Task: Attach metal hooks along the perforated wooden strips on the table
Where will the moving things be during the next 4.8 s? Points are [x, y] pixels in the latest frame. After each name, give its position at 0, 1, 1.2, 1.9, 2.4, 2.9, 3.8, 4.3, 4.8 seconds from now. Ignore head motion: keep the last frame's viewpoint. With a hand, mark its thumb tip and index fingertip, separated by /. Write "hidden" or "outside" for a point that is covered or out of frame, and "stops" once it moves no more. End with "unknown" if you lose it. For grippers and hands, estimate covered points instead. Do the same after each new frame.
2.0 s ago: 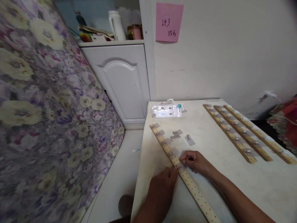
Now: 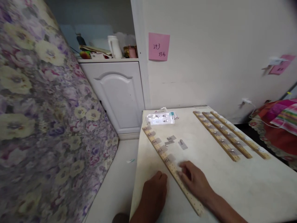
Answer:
metal hook with clear pad: [183, 144] [189, 148] [183, 159] [179, 170] stops
left hand: [163, 183]/[166, 185] [163, 183]/[166, 186] [163, 183]/[165, 187] [168, 183]/[173, 174] [169, 185]/[174, 174] [168, 186]/[174, 174] [168, 185]/[173, 174] [168, 185]/[173, 174] [169, 185]/[172, 177]
right hand: [181, 172]/[181, 167] [192, 151]/[193, 146] [190, 165]/[186, 156] [183, 173]/[177, 166] [184, 173]/[178, 166] [184, 173]/[178, 167] [178, 169]/[180, 167] [179, 169]/[180, 167] [185, 154]/[186, 156]

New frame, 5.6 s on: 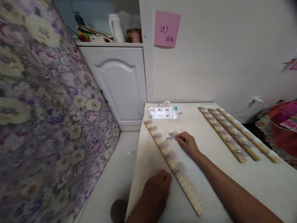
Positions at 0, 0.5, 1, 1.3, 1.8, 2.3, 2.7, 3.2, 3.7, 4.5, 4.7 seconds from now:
metal hook with clear pad: [172, 138] [186, 143] [192, 164] [192, 180] [190, 182] [191, 183] [191, 182] [191, 183] [191, 184] [189, 182] [189, 182]
left hand: [167, 183]/[170, 186] [166, 182]/[169, 186] [170, 184]/[172, 188] [174, 192]/[178, 193] [180, 195]/[183, 191] [181, 194]/[183, 195] [181, 195]/[182, 198] [182, 195]/[184, 193] [182, 196]/[186, 190] [179, 197]/[185, 189] [176, 197]/[183, 189]
right hand: [179, 139]/[176, 138] [192, 141]/[192, 141] [199, 159]/[197, 158] [195, 175]/[193, 174] [193, 177]/[191, 177] [194, 179]/[193, 179] [194, 179]/[194, 179] [194, 179]/[194, 179] [192, 181]/[193, 181] [195, 170]/[195, 171] [189, 145]/[188, 146]

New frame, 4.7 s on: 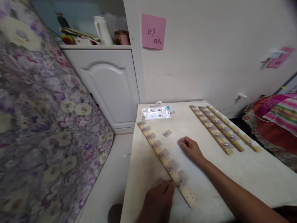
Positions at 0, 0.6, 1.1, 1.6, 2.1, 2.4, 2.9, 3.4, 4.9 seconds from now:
metal hook with clear pad: [167, 133] [166, 133] [167, 134] [194, 165] [194, 193] [194, 192] [194, 192] stops
left hand: [170, 194]/[176, 186] [169, 190]/[174, 191] [168, 195]/[174, 189] [167, 194]/[174, 191] [179, 216]/[188, 202] [181, 212]/[189, 198] [181, 210]/[188, 198] [181, 212]/[188, 198] [182, 209]/[189, 197]
right hand: [181, 143]/[180, 144] [169, 134]/[168, 129] [172, 133]/[171, 131] [200, 160]/[197, 158] [195, 187]/[193, 186] [195, 186]/[193, 185] [195, 186]/[193, 185] [195, 185]/[193, 185] [194, 190]/[194, 183]

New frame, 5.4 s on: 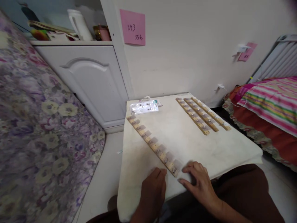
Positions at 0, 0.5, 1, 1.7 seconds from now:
perforated wooden strip: [152, 146] [152, 145] [154, 143] [157, 139]
metal hook with clear pad: [153, 141] [153, 141] [154, 138] [156, 135]
metal hook with clear pad: [161, 149] [161, 149] [162, 146] [164, 142]
metal hook with clear pad: [168, 158] [168, 158] [169, 153] [172, 148]
metal hook with clear pad: [176, 167] [176, 167] [178, 161] [181, 156]
left hand: [162, 179]/[168, 173] [163, 181]/[170, 175] [161, 173]/[167, 170] [164, 169]/[168, 169]
right hand: [182, 180]/[184, 173] [178, 178]/[183, 175] [182, 172]/[184, 169] [186, 162]/[185, 159]

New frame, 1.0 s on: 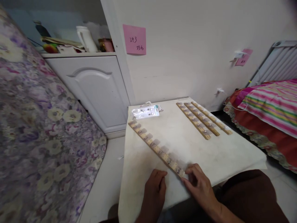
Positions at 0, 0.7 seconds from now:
metal hook with clear pad: [180, 167] [182, 161]
right hand: [184, 178]/[187, 176] [188, 168]/[187, 165]

